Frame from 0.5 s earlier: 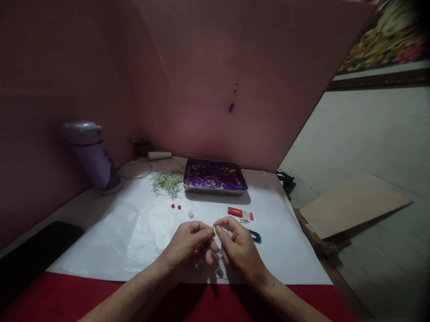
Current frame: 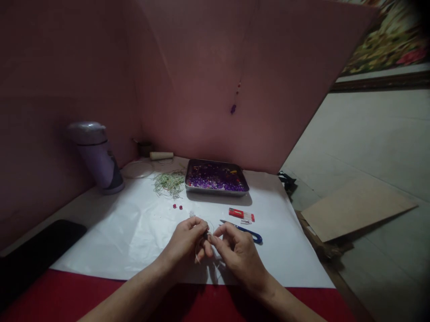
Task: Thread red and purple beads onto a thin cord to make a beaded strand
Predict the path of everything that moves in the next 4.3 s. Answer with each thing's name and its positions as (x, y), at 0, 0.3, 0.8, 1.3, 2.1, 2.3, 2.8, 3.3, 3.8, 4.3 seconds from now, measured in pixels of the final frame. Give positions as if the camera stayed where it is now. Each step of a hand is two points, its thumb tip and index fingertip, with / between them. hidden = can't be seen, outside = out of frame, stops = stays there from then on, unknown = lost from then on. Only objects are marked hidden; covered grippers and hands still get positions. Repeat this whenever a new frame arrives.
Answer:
thin cord with dark bead: (208, 235) (207, 233) (205, 234) (205, 236) (217, 237) (220, 239) (217, 241) (214, 237) (212, 232) (207, 234)
left hand: (211, 221)/(206, 230) (209, 219)/(206, 230) (208, 219)/(203, 228) (208, 219)/(202, 227) (216, 231)/(217, 236) (218, 238)/(215, 239) (212, 238)/(212, 241) (214, 230)/(219, 236) (210, 225)/(209, 230) (210, 224)/(207, 228)
right hand: (213, 236)/(215, 244) (214, 239)/(214, 247) (213, 240)/(213, 250) (213, 241)/(214, 250) (229, 217)/(233, 228) (230, 217)/(234, 230) (230, 220)/(233, 230) (234, 216)/(236, 226) (226, 224)/(227, 234) (214, 242)/(211, 250)

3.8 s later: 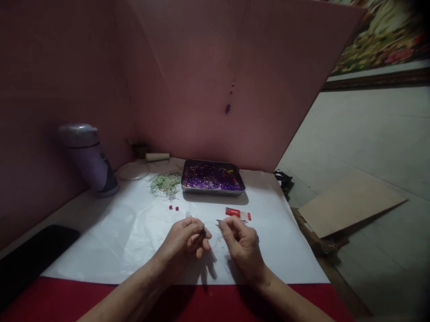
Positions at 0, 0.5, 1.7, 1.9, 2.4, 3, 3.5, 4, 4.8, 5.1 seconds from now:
thin cord with dark bead: (207, 233) (202, 235) (215, 234) (215, 235) (216, 235) (220, 240) (215, 239) (208, 229) (213, 238) (215, 238)
left hand: (206, 226)/(204, 230) (205, 225)/(202, 229) (214, 230)/(213, 234) (214, 233)/(212, 236) (212, 232)/(211, 234) (213, 233)/(206, 240) (205, 220)/(196, 228) (202, 217)/(196, 223) (212, 230)/(208, 232) (214, 235)/(208, 236)
right hand: (221, 224)/(222, 234) (210, 243)/(207, 251) (218, 223)/(222, 232) (219, 222)/(222, 230) (227, 215)/(228, 220) (229, 213)/(229, 224) (233, 207)/(231, 216) (236, 206)/(229, 212) (240, 207)/(232, 217) (226, 217)/(227, 213)

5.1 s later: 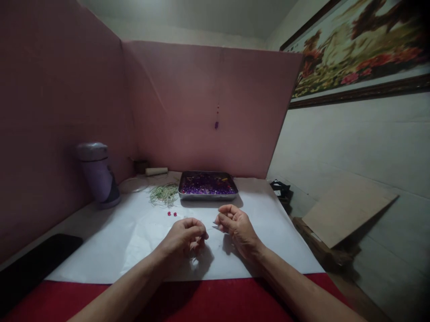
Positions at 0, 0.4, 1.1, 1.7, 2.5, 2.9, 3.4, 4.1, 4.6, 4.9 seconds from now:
thin cord with dark bead: (210, 233) (213, 235) (209, 232) (217, 234) (221, 245) (218, 249) (207, 229) stops
left hand: (209, 228)/(203, 231) (211, 239)/(207, 245) (213, 231)/(206, 243) (215, 244)/(213, 250) (210, 231)/(213, 230) (210, 229)/(207, 232) (206, 225)/(204, 234) (205, 224)/(205, 227) (207, 229)/(206, 228) (200, 221)/(202, 220)
right hand: (218, 212)/(221, 211) (222, 207)/(224, 208) (208, 222)/(211, 229) (222, 206)/(224, 213) (218, 210)/(219, 216) (212, 228)/(207, 235) (211, 228)/(206, 236) (213, 228)/(209, 233) stops

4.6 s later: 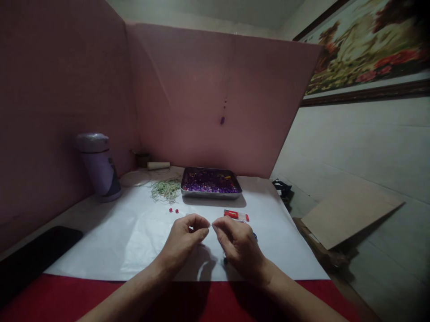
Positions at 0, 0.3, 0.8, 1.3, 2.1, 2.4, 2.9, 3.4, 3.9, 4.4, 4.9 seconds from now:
left hand: (211, 229)/(209, 228) (205, 221)/(205, 220) (213, 227)/(210, 226) (213, 224)/(210, 230) (216, 226)/(212, 231) (214, 225)/(211, 230) (212, 225)/(210, 230) (216, 230)/(210, 224) (209, 224)/(205, 235) (195, 210)/(196, 210) (175, 210)/(178, 213)

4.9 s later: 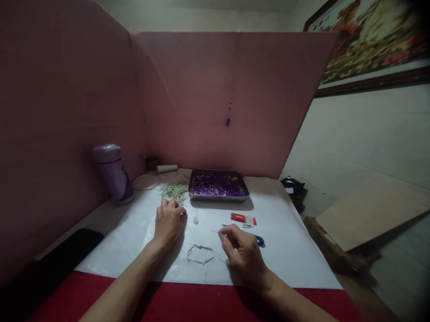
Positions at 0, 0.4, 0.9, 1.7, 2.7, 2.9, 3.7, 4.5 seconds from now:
thin cord with dark bead: (218, 233) (219, 232) (232, 251) (229, 251) (227, 249) (227, 249) (224, 236) (223, 237)
large clear bead: (196, 220) (196, 220) (196, 220) (213, 225) stops
left hand: (183, 213)/(187, 216) (189, 210)/(192, 212) (187, 218)/(191, 220) (215, 225)/(215, 220) (216, 229)/(216, 223) (215, 228)/(216, 222) (218, 229)/(215, 221) (215, 230)/(213, 219)
right hand: (224, 236)/(222, 241) (224, 234)/(222, 238) (231, 221)/(232, 225) (227, 232)/(226, 236) (229, 238)/(227, 241) (228, 239)/(227, 243) (228, 241)/(227, 245) (229, 241)/(228, 248)

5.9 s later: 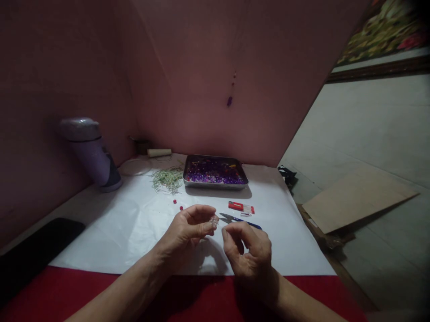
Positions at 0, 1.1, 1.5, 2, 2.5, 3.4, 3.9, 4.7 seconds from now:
left hand: (217, 225)/(213, 211) (219, 230)/(214, 212) (219, 228)/(215, 212) (220, 228)/(216, 212) (218, 228)/(215, 213) (219, 226)/(214, 218) (219, 229)/(216, 218) (215, 231)/(223, 219)
right hand: (228, 234)/(227, 240) (225, 235)/(224, 239) (224, 235)/(223, 239) (225, 234)/(222, 237) (223, 234)/(220, 233) (225, 232)/(222, 230) (225, 229)/(223, 238) (219, 229)/(214, 230)

